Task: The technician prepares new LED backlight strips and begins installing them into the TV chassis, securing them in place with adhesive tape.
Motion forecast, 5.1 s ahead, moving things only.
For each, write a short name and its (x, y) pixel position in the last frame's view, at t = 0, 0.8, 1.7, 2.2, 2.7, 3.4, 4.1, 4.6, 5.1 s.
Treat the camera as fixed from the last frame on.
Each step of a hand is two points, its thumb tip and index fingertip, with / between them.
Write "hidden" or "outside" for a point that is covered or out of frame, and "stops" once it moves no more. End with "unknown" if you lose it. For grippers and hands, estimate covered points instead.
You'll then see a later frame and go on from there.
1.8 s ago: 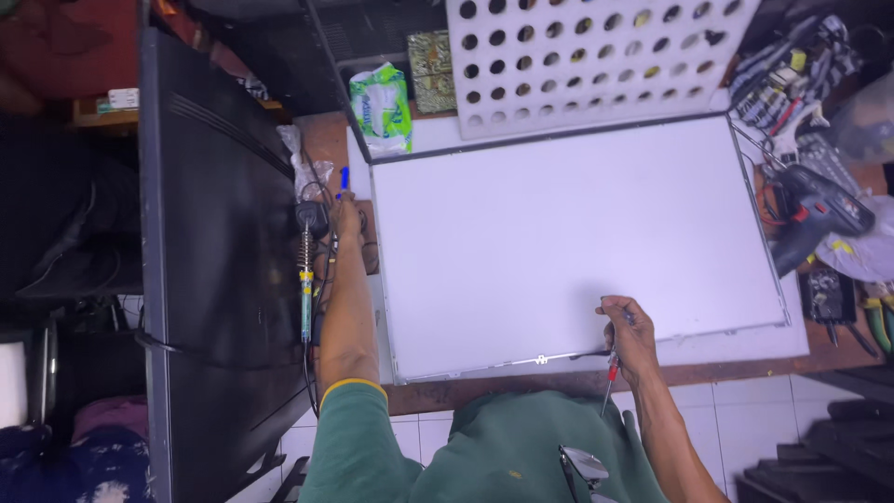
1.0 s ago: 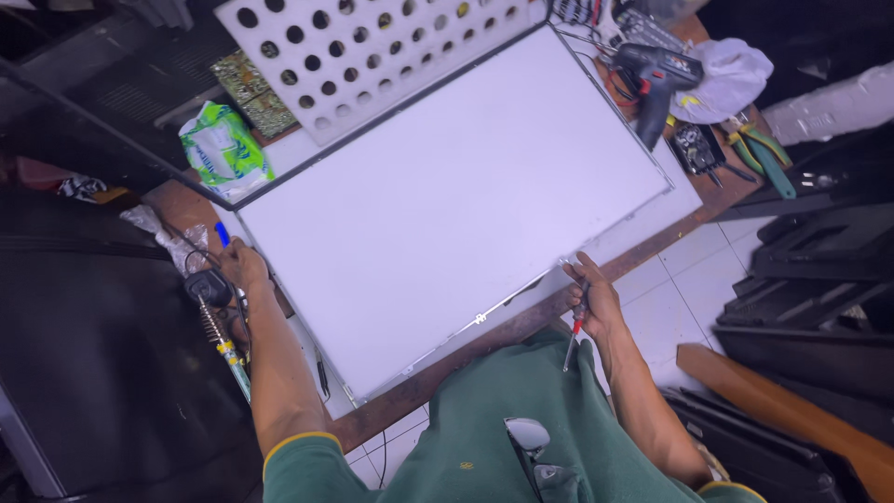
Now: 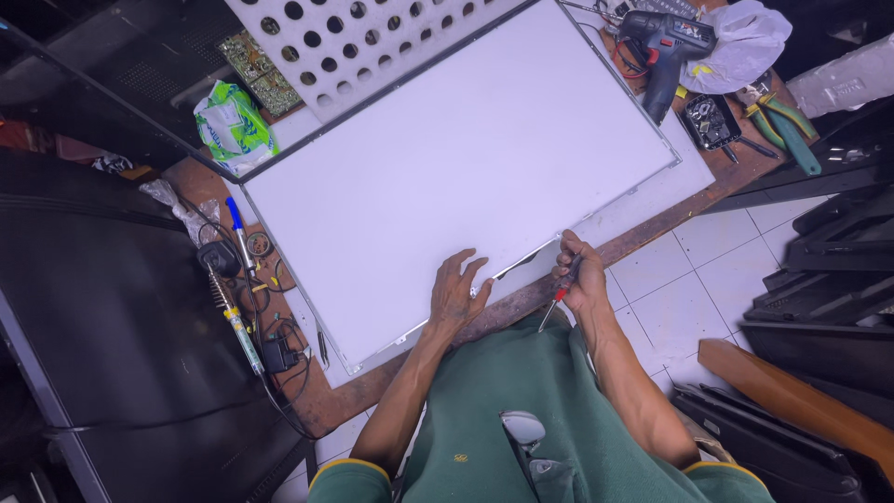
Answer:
screwdriver with clear and red handle: (562, 292) (588, 236) (599, 275) (607, 301) (616, 296) (579, 275) (553, 313) (568, 307) (546, 302)
large white diffuser sheet: (458, 182) (454, 97) outside hidden hidden (349, 43) stops
TV chassis with white reflector and LEDs: hidden (479, 186) (467, 162) (470, 186) (470, 193) stops
left hand: (489, 280)/(484, 262) (420, 145)/(428, 137) outside unknown
right hand: (567, 246)/(566, 234) (578, 165)/(564, 161) (552, 227)/(561, 250) (559, 256)/(565, 281) (564, 254)/(569, 284) (564, 289)/(582, 293) (536, 331)/(555, 325) (549, 324)/(573, 324) (535, 329)/(542, 316)

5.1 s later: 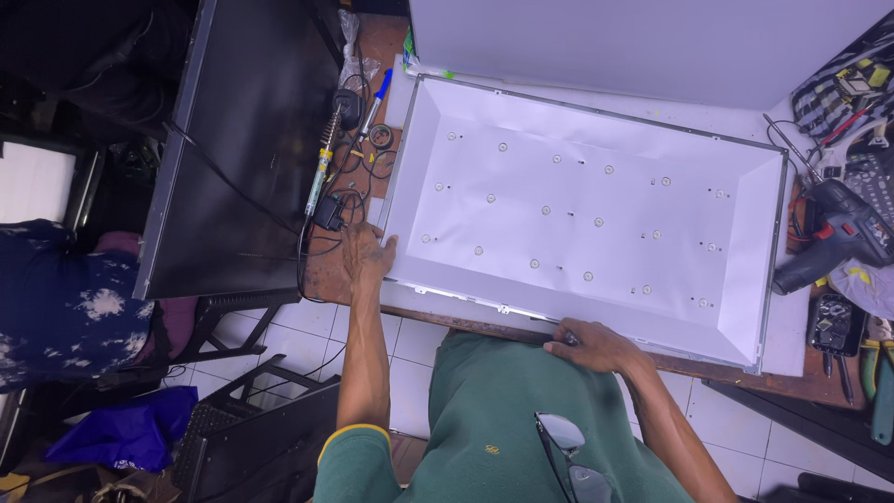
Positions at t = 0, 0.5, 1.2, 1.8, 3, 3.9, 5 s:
screwdriver with clear and red handle: (571, 338) (547, 329) (607, 322) (761, 329) (873, 323) (503, 244) (437, 222)
left hand: (393, 236)/(378, 237) (389, 250)/(375, 250) (572, 343)/(583, 329) (737, 356)/(722, 355) (831, 315)/(835, 293) (480, 254)/(479, 241) (435, 245)/(377, 205)
right hand: (546, 350)/(557, 347) (523, 338)/(533, 336) (596, 299)/(594, 298) (755, 316)/(758, 300) outside (509, 258)/(511, 242) (432, 226)/(441, 218)

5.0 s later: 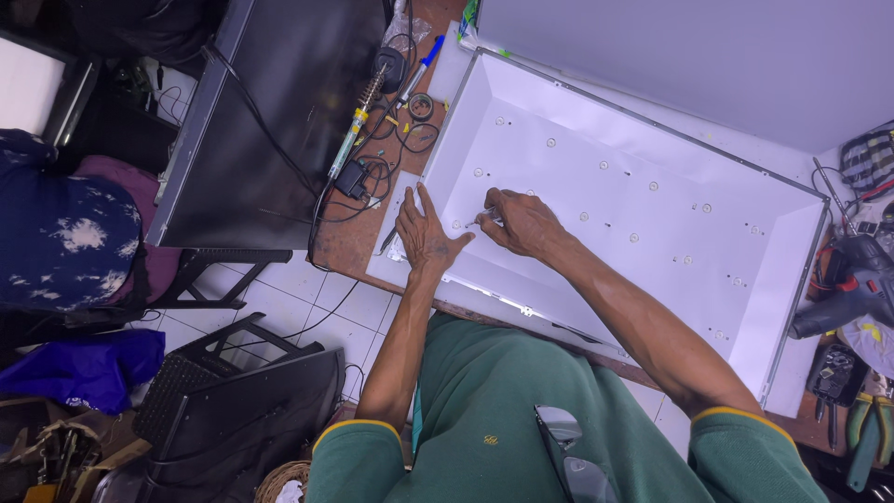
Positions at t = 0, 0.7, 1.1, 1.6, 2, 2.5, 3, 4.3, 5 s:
screwdriver with clear and red handle: (486, 217) (475, 220) (476, 212) (469, 205) (458, 224) (503, 173) (503, 160) (490, 158) (490, 157)
left hand: (472, 238)/(419, 186) (467, 239)/(421, 182) (465, 238)/(436, 186) (463, 227)/(461, 233) (458, 237)/(455, 229) (466, 224)/(467, 221) (468, 212)/(466, 211) (483, 183)/(488, 171) (495, 172)/(486, 173)
right hand: (482, 220)/(489, 212) (472, 231)/(479, 219) (473, 223)/(472, 207) (461, 222)/(467, 201) (464, 242)/(460, 228) (506, 177)/(502, 157) (508, 162)/(505, 144) (496, 163)/(501, 155) (499, 165)/(493, 143)

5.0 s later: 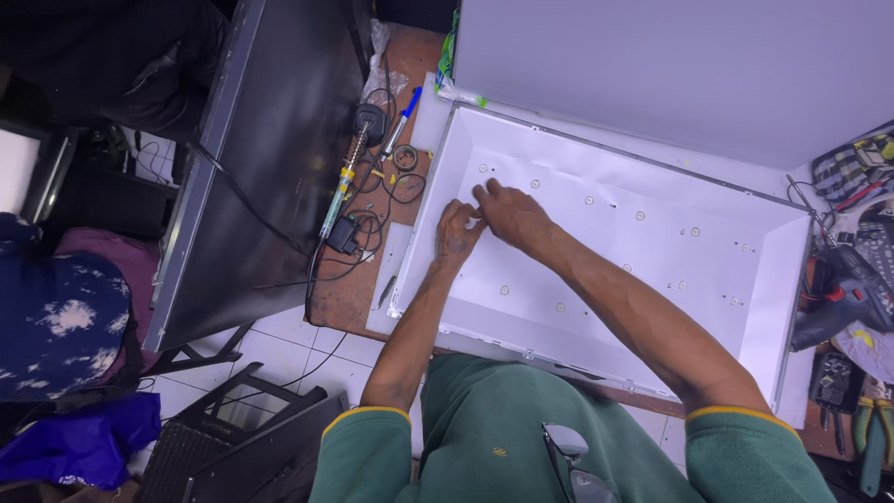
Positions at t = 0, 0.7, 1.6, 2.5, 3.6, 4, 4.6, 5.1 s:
screwdriver with clear and red handle: (481, 210) (479, 203) (499, 190) (510, 154) (504, 150) (494, 153) stops
left hand: (486, 218)/(477, 220) (484, 218)/(474, 217) (477, 219)/(474, 219) (489, 180)/(492, 164) (487, 186)/(495, 167) (492, 179)/(494, 168) (506, 170)/(496, 169) (500, 172)/(492, 171)
right hand: (491, 216)/(483, 196) (483, 218)/(476, 200) (508, 195)/(500, 183) (520, 152)/(516, 140) (507, 144)/(523, 143) (502, 154)/(496, 139) (507, 158)/(503, 140) (501, 162)/(499, 148)

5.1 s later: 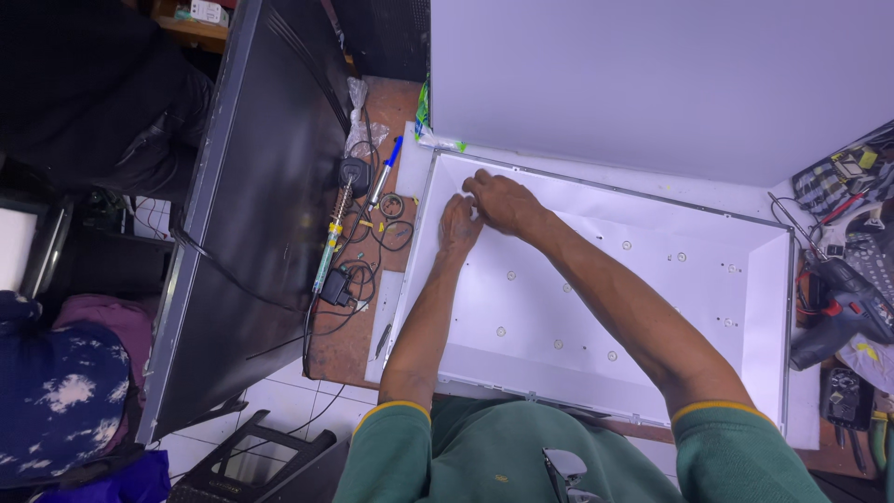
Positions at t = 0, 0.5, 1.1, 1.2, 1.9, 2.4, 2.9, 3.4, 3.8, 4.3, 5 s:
screwdriver with clear and red handle: (474, 201) (490, 203) (511, 205) (538, 213) (772, 364) (803, 363) (800, 346) (795, 338) (794, 332) (778, 327) (783, 331)
left hand: (483, 209)/(474, 208) (480, 215)/(477, 212) (475, 204)/(469, 206) (478, 201)/(472, 203) (554, 257)/(561, 257) (664, 340)/(655, 334) (679, 355)/(667, 350) (700, 366)/(689, 359) (720, 363)/(712, 356) (741, 327)/(742, 316) (730, 325)/(729, 315)
right hand: (479, 207)/(476, 192) (487, 216)/(482, 189) (511, 208)/(507, 188) (536, 212)/(540, 191) (782, 380)/(794, 378) (808, 371)/(815, 367) (808, 352)/(813, 348) (805, 343)/(805, 336) (796, 331)/(787, 320) (790, 339)/(777, 322) (792, 336)/(781, 310)

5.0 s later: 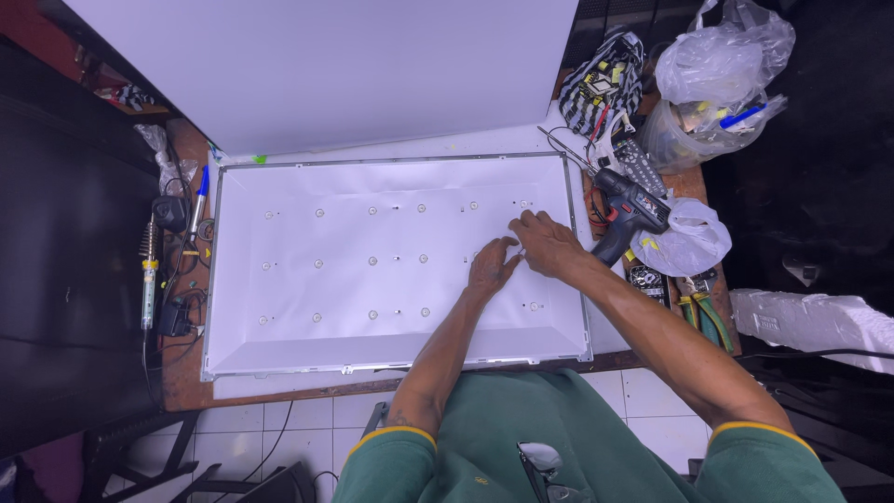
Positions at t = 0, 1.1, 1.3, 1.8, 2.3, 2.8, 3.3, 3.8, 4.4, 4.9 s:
screwdriver with clear and red handle: (522, 249) (510, 232) (545, 221) (581, 269) (577, 256) (598, 269) (576, 263) (595, 278) (583, 300) (566, 290)
left hand: (517, 258)/(513, 249) (525, 265)/(518, 264) (541, 265)/(533, 273) (570, 260)/(575, 275) (581, 259)/(574, 275) (599, 269)/(592, 285) (579, 267)/(573, 282) (584, 278)/(581, 297) (565, 288)/(570, 298) (539, 287)/(544, 275)
right hand: (528, 251)/(518, 231) (523, 228)/(516, 210) (562, 208)/(559, 187) (594, 231)/(593, 212) (636, 241)/(650, 226) (661, 251)/(707, 235) (620, 263)/(653, 243) (598, 274)/(599, 259) (601, 308)/(607, 295) (576, 296)/(578, 281)

